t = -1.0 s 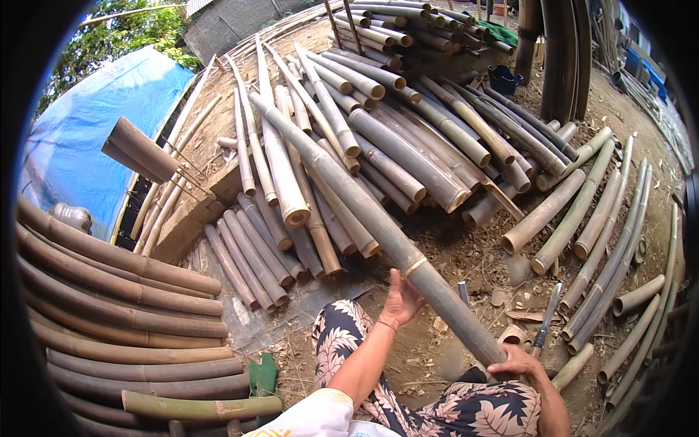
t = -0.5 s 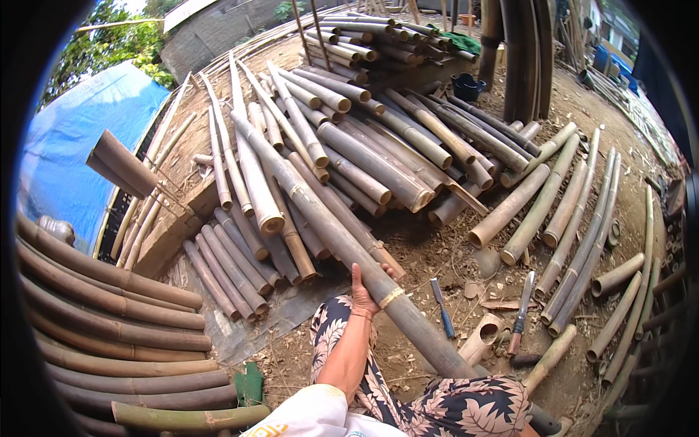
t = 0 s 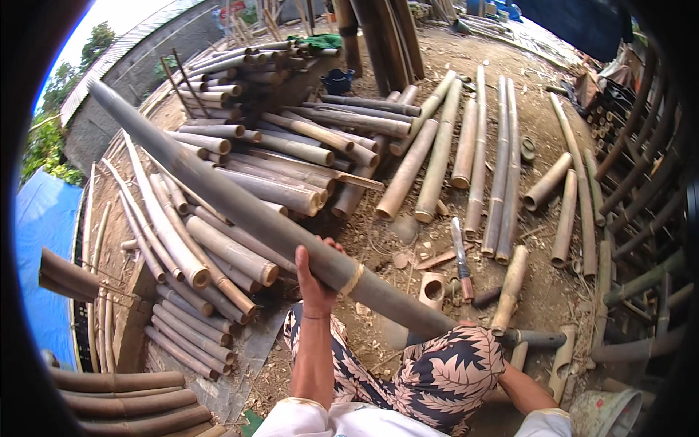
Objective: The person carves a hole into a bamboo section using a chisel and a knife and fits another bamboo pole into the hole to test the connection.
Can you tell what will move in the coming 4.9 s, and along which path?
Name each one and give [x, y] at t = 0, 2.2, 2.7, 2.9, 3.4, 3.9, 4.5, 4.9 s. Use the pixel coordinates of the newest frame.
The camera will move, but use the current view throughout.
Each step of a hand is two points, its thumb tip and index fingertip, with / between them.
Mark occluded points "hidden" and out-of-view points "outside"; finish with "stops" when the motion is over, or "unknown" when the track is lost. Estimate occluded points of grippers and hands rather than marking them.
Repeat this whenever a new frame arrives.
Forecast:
long dark bamboo pole: [300, 249] [491, 274] [524, 251] [512, 224] [595, 228] [519, 244] [511, 223] [497, 225]
left hand: [297, 250]/[323, 241] [500, 331]/[519, 272] [497, 291]/[508, 237] [499, 286]/[502, 233] [593, 269]/[587, 226] [510, 328]/[501, 327] [482, 296]/[479, 289] [370, 325]/[371, 326]

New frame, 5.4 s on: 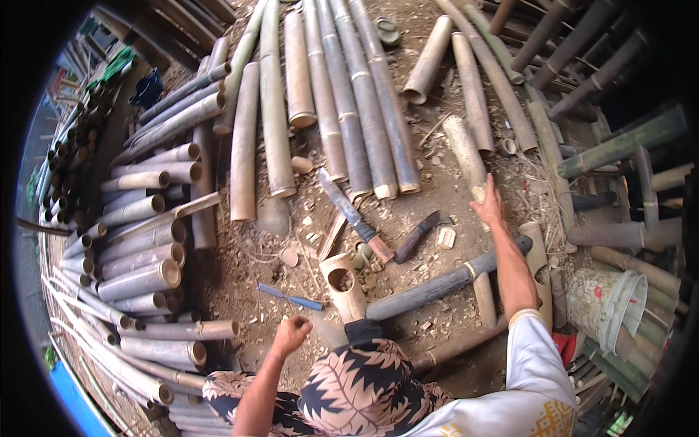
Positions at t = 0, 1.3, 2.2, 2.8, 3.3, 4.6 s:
curved carving knife with dark handle: [417, 237] [374, 260] [342, 297] [374, 276] [364, 274] [375, 278]
left hand: [309, 325]/[305, 323] [362, 284]/[373, 280] [348, 303]/[348, 323] [364, 288]/[382, 287] [356, 282]/[374, 281] [365, 287]/[386, 285]
right hand: [471, 203]/[490, 175] [380, 287]/[378, 282] [348, 318]/[350, 314] [382, 294]/[381, 289] [378, 295]/[373, 289] [386, 297]/[381, 287]

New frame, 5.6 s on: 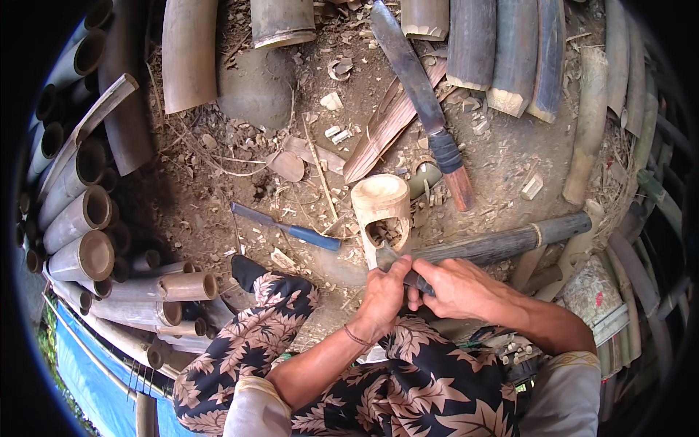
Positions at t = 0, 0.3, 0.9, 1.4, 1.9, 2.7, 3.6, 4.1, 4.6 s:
curved carving knife with dark handle: [417, 280] [399, 285] [406, 278] [439, 259] [404, 281] [380, 307] [392, 290] [333, 278] [397, 297]
left hand: [406, 255]/[417, 275] [393, 257]/[396, 285] [404, 249]/[411, 272] [418, 246]/[433, 254] [394, 258]/[400, 281] [353, 337]/[345, 306] [390, 324]/[383, 312] [300, 290]/[302, 274] [376, 328]/[372, 308]
right hand: [429, 292]/[423, 279] [397, 296]/[394, 281] [413, 289]/[412, 266] [454, 265]/[445, 255] [402, 291]/[399, 280] [399, 281]/[381, 287] [386, 273]/[397, 282] [364, 268]/[340, 266] [391, 291]/[386, 289]

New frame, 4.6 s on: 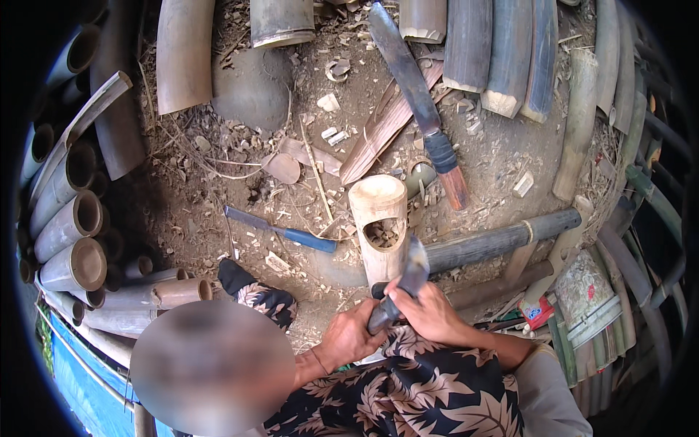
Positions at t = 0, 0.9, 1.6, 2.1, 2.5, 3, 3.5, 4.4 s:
curved carving knife with dark handle: [395, 297] [384, 288] [347, 296] [353, 292] [341, 290] [381, 288] [388, 299] [362, 292]
left hand: [375, 328]/[371, 309] [376, 321]/[369, 314] [319, 304]/[315, 300] [334, 316]/[331, 297] [317, 306]/[314, 290] [369, 318]/[361, 309] [364, 317]/[358, 310] [332, 311]/[330, 299]
right hand: [389, 291]/[384, 289] [381, 274]/[387, 281] [367, 279]/[348, 278] [371, 281]/[358, 281] [370, 276]/[350, 273] [381, 271]/[381, 277] [386, 284]/[378, 286] [377, 281]/[362, 278]

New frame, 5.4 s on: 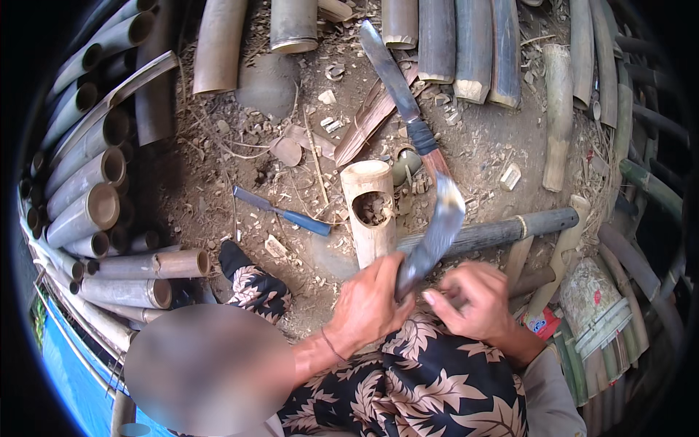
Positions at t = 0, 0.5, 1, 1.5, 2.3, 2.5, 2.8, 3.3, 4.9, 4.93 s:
curved carving knife with dark handle: [428, 249] [490, 209] [444, 203] [465, 198] [441, 265] [402, 297] [400, 297] [413, 266] [390, 270] [399, 258]
left hand: [409, 295]/[399, 252] [301, 196]/[301, 180] [397, 224]/[354, 197] [396, 223]/[357, 195] [387, 236]/[357, 194] [385, 238]/[360, 194] [390, 235]/[359, 195] [403, 219]/[361, 197] [378, 225]/[359, 199] [376, 228]/[359, 200]
right hand: [431, 293]/[440, 275] [460, 228]/[465, 188] [411, 208]/[421, 199] [454, 188]/[458, 183] [417, 268]/[425, 259] [387, 315]/[390, 300] [388, 314]/[386, 302] [409, 285]/[404, 279] [388, 276]/[384, 268] [388, 271]/[385, 261]

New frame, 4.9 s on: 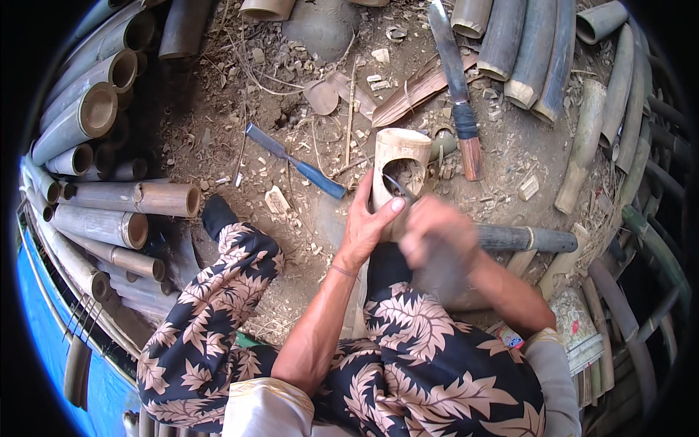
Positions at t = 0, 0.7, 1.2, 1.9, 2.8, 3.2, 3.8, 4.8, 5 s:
curved carving knife with dark handle: [429, 235] [457, 143] [478, 252] [453, 233] [386, 238] [441, 215] [442, 139] [376, 255] [370, 249]
left hand: [401, 201]/[379, 171] [411, 174]/[384, 177] [471, 283]/[434, 257] [434, 202]/[450, 204] [392, 207]/[368, 230] [437, 197]/[439, 218] [375, 160]/[414, 162] [350, 285]/[360, 248] [336, 273]/[350, 234]
right hand: [414, 247]/[414, 236] [448, 130]/[450, 131] [482, 251]/[479, 234] [462, 247]/[458, 220] [375, 254]/[385, 220] [443, 236]/[443, 203] [421, 172]/[423, 165] [385, 237]/[379, 245] [391, 232]/[373, 234]

